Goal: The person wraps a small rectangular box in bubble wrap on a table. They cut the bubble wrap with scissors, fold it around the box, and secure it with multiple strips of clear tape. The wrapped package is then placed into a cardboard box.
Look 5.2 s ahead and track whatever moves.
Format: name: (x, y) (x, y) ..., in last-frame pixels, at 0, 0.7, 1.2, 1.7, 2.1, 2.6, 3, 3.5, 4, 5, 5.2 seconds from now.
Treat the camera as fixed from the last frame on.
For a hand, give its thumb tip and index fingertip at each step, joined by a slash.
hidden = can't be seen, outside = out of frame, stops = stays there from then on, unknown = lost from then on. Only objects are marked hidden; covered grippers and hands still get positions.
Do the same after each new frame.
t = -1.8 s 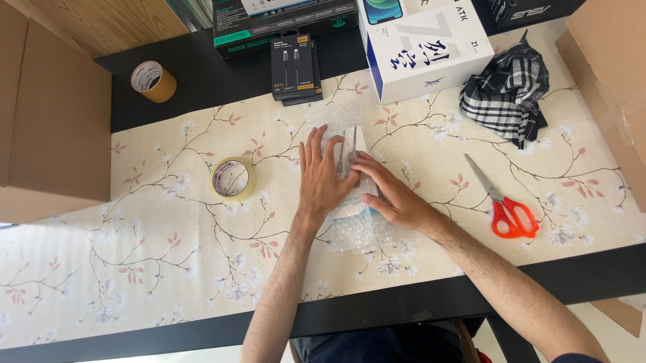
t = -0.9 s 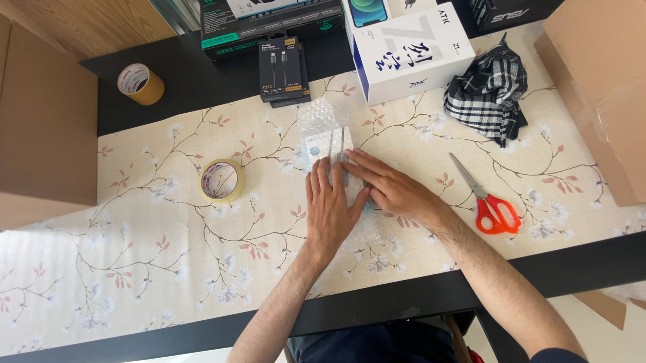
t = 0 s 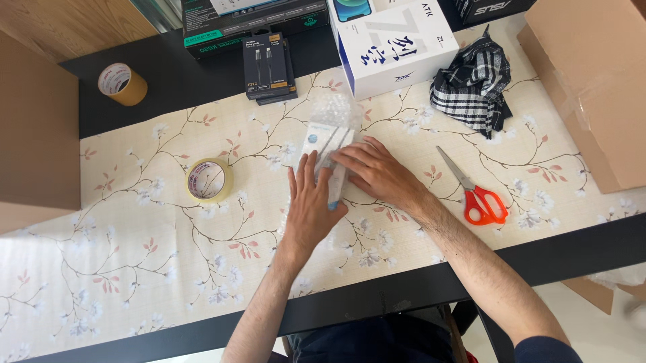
small box in bubble wrap: (323, 169) (319, 160) (318, 161) (315, 160) stops
roll of clear tape: (209, 180) (209, 180) (209, 180) (200, 179) (271, 188) (324, 211) (332, 207) (334, 209) (337, 208) (335, 201) (334, 201)
left hand: (341, 205)/(331, 175) (306, 194)/(318, 170) (239, 174)/(241, 167) (221, 175)/(216, 177) (289, 209)/(289, 201) (340, 232)/(338, 219) (345, 231)/(350, 224) (348, 231)/(348, 226) (353, 233)/(348, 224) (353, 225)/(350, 221) (351, 223)/(350, 220)
right hand: (348, 177)/(333, 160) (345, 184)/(329, 171) (349, 182)/(329, 173) (349, 179)/(330, 173) (343, 176)/(326, 170) (343, 181)/(328, 170) (342, 189)/(325, 170) (339, 203)/(334, 190) (340, 195)/(340, 194) (338, 188)/(341, 190) (340, 188)/(341, 190)

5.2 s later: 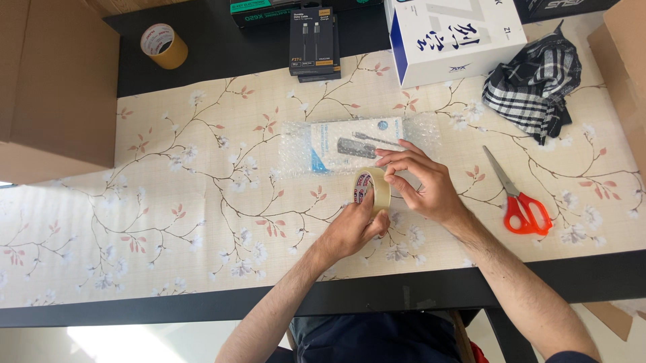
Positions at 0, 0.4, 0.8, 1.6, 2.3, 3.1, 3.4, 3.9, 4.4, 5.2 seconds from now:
roll of clear tape: (371, 190) (366, 191) (356, 194) (360, 198) (359, 205) (357, 207) stops
left hand: (387, 214)/(384, 211) (380, 213)/(378, 212) (366, 211)/(380, 219) (370, 210)/(389, 219) (377, 222)/(392, 228) (368, 212)/(388, 227) (370, 216)/(393, 231) (367, 212)/(387, 223) (365, 208)/(387, 219) (367, 212)/(390, 225)
right hand: (383, 177)/(384, 180) (375, 173)/(374, 177) (353, 168)/(355, 169) (362, 152)/(359, 155) (356, 153)/(356, 159) (352, 145)/(353, 149) (353, 147)/(354, 148) (353, 146)/(357, 143) (352, 150)/(350, 111) (352, 157)/(348, 158)

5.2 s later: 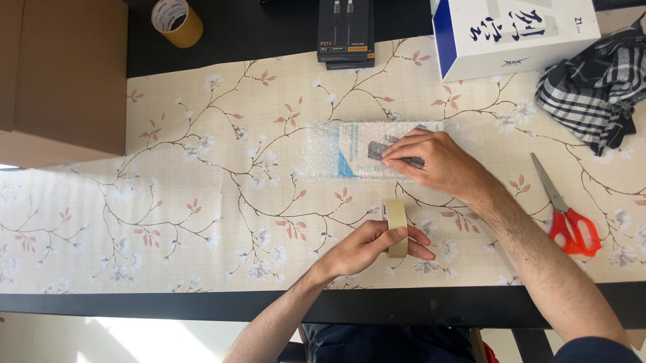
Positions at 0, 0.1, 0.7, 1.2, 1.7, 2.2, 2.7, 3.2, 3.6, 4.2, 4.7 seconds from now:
roll of clear tape: (395, 227) (395, 228) (394, 230) (394, 232) (396, 230) (400, 231) (398, 233) (396, 238) (396, 235) (394, 236) (361, 226)
orange-handled scissors: (563, 212) (563, 212) (563, 212) (563, 212) (563, 212) (565, 212) (568, 212) (466, 224) (447, 205) (436, 198) (464, 212)
left hand: (406, 228)/(429, 243) (405, 227)/(430, 243) (403, 226)/(429, 248) (404, 226)/(432, 249) (402, 229)/(431, 251) (408, 233)/(429, 258) (407, 233)/(427, 257) (407, 239)/(427, 269) (407, 236)/(423, 267) (406, 239)/(418, 269) (372, 255)/(367, 258)
right hand: (389, 163)/(384, 163) (387, 166)/(384, 165) (383, 175)/(382, 160) (383, 176)/(383, 165) (387, 176)/(383, 161) (562, 237)/(576, 223) (566, 242)/(574, 229) (491, 251)/(474, 240) (462, 222)/(467, 227) (457, 213)/(457, 215) (489, 235)/(472, 225)

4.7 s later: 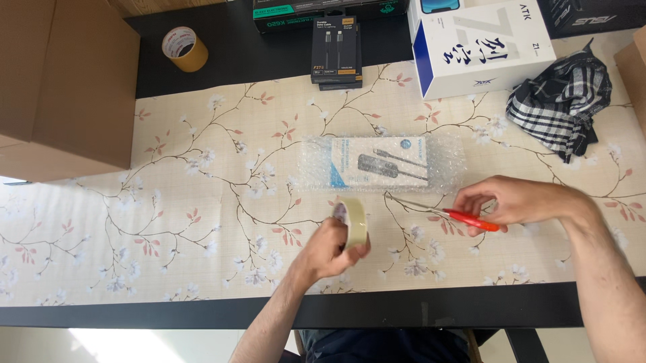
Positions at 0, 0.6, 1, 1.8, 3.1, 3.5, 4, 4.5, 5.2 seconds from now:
roll of clear tape: (350, 224) (274, 193) stops
orange-handled scissors: (446, 213) (530, 206) stops
left hand: (360, 249)/(358, 257) (299, 189)/(295, 204) (295, 189)/(286, 194) (366, 185)/(368, 180) (365, 182)/(367, 177) (370, 185)/(369, 175) (373, 184)/(372, 165) (371, 184)/(376, 170) (381, 198)/(385, 178)
right hand: (470, 234)/(455, 226) (526, 231)/(551, 221) (522, 230)/(538, 214) (382, 195)/(378, 187) (377, 186)/(376, 179) (379, 188)/(378, 175) (378, 190)/(378, 166) (382, 191)/(379, 173) (438, 165)/(425, 143)

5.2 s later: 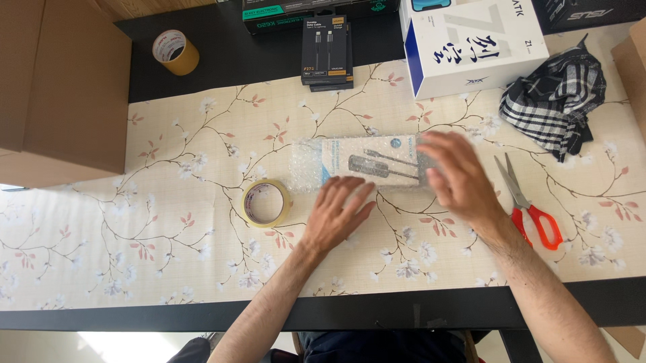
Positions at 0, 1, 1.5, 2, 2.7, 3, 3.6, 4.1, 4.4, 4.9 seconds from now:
small box in bubble wrap: (370, 162) (372, 182) (369, 179) (369, 172) stops
left hand: (374, 202)/(376, 183) (368, 222)/(364, 198) (366, 232)/(363, 196) (338, 223)/(368, 227) (373, 253)/(360, 233) (360, 238)/(362, 231) (369, 238)/(359, 228) (364, 222)/(358, 219) (364, 221)/(360, 216) (364, 217)/(363, 210)
right hand: (428, 170)/(415, 148) (410, 234)/(394, 221) (428, 229)/(391, 224) (410, 233)/(385, 224) (399, 243)/(387, 226) (399, 241)/(386, 226) (392, 236)/(388, 225) (389, 229)/(385, 222) (390, 219)/(385, 213) (383, 223)/(381, 212)

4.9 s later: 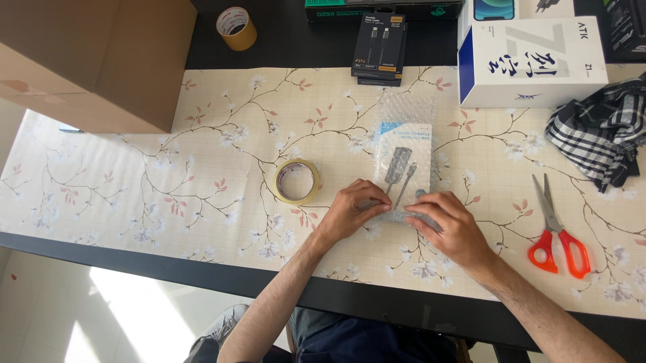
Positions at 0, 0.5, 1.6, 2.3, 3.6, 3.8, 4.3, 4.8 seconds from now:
small box in bubble wrap: (404, 163) (404, 161) (404, 146) stops
roll of clear tape: (298, 182) (297, 179) (383, 213) (407, 224) (404, 220) (404, 220) (404, 218) (405, 224)
left hand: (392, 208)/(393, 202) (339, 179)/(323, 177) (396, 245)/(393, 231) (409, 249)/(409, 241) (410, 244)/(415, 234) (410, 245)/(416, 234) (409, 241)/(415, 234) (395, 242)/(398, 227)
right hand: (409, 218)/(409, 208) (412, 212)/(410, 206) (412, 194)/(410, 191) (417, 191)/(411, 188) (415, 205)/(412, 207) (415, 208)/(411, 211) (417, 218)/(413, 221) (420, 218)/(421, 218)

